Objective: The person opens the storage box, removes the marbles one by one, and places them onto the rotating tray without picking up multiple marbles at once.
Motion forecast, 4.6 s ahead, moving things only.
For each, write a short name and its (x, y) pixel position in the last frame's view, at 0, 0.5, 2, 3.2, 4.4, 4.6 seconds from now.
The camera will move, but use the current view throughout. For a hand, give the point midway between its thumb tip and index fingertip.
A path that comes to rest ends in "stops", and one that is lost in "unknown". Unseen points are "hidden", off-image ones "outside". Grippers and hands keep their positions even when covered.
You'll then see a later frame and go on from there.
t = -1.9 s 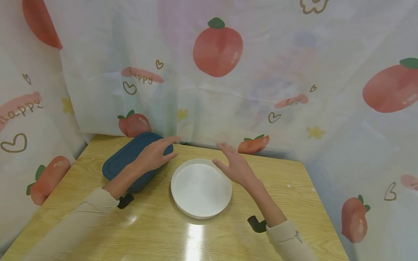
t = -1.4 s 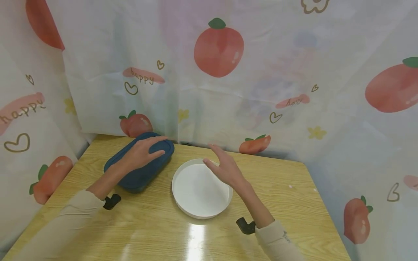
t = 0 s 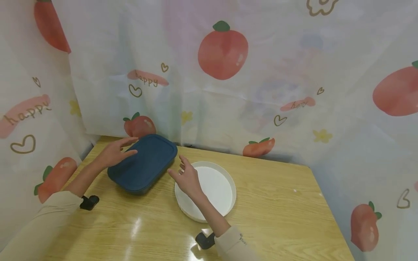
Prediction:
dark blue storage box: (143, 169) (143, 169) (142, 169) (140, 172) (140, 184) (140, 187)
dark blue box lid: (142, 162) (142, 162) (142, 163) (140, 166) (140, 181) (140, 183)
left hand: (146, 145) (145, 146) (140, 150) (133, 154) (130, 169) (128, 171)
right hand: (182, 161) (173, 164) (170, 166) (171, 168) (173, 181) (173, 183)

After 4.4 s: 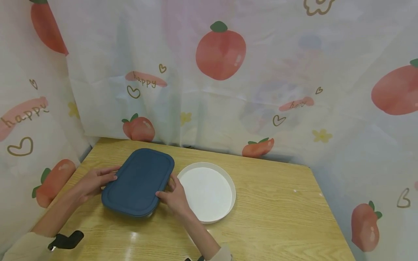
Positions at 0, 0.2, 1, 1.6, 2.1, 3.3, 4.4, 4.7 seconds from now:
left hand: (128, 171) (127, 173) (128, 177) (129, 177) (128, 178) (151, 224) (151, 231) (151, 231)
right hand: (172, 182) (172, 184) (172, 189) (169, 192) (161, 204) (164, 204) stops

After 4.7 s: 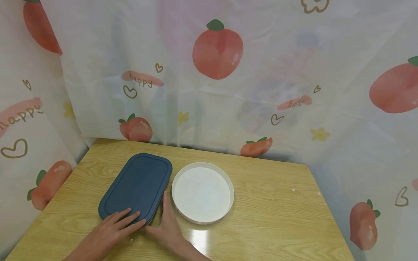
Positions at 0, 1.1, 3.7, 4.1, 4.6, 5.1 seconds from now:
dark blue box lid: (136, 188) (131, 179) hidden hidden (83, 182) (84, 184)
left hand: (148, 233) (131, 209) unknown

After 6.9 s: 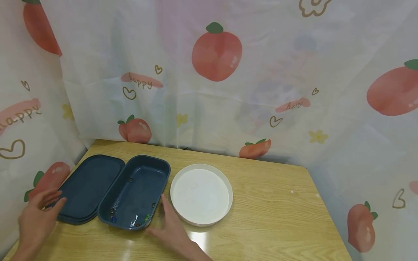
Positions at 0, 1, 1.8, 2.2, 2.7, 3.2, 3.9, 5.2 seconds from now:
amber glass marble: (153, 205) (153, 205) (153, 205) (153, 205) (153, 205) (153, 204) (153, 202) (180, 182)
left hand: (68, 192) (137, 187) (158, 190) (163, 192) (165, 197) (166, 198) (165, 201) (189, 182)
right hand: (163, 208) (178, 208) (204, 210) (215, 212) (219, 216) stops

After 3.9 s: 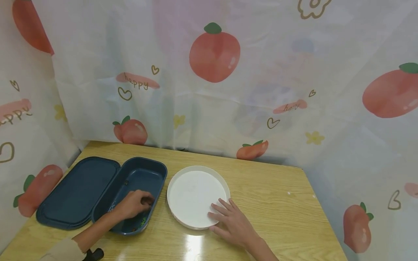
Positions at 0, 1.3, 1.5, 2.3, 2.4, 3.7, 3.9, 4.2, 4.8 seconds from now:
amber glass marble: (150, 205) (178, 185) (185, 184) (200, 184) (201, 184) (202, 187) stops
left hand: (161, 204) (186, 184) (193, 183) (208, 185) (209, 185) (210, 187) (210, 187) (209, 186) (208, 178)

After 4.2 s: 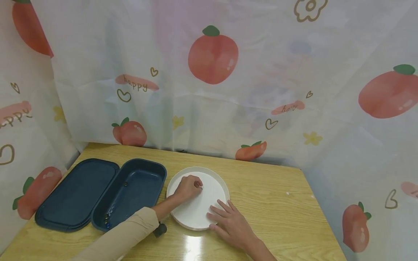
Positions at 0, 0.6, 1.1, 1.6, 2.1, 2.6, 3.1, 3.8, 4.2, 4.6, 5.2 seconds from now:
green glass marble: (143, 221) (143, 221) (143, 221) (143, 221) (143, 221) (143, 221) (143, 221) (143, 220) (144, 218) (145, 216) (146, 212)
left hand: (209, 187) (207, 178) (200, 182) (172, 186) (158, 204) (154, 216) (152, 221) (151, 223) (152, 221) (154, 218) (156, 214)

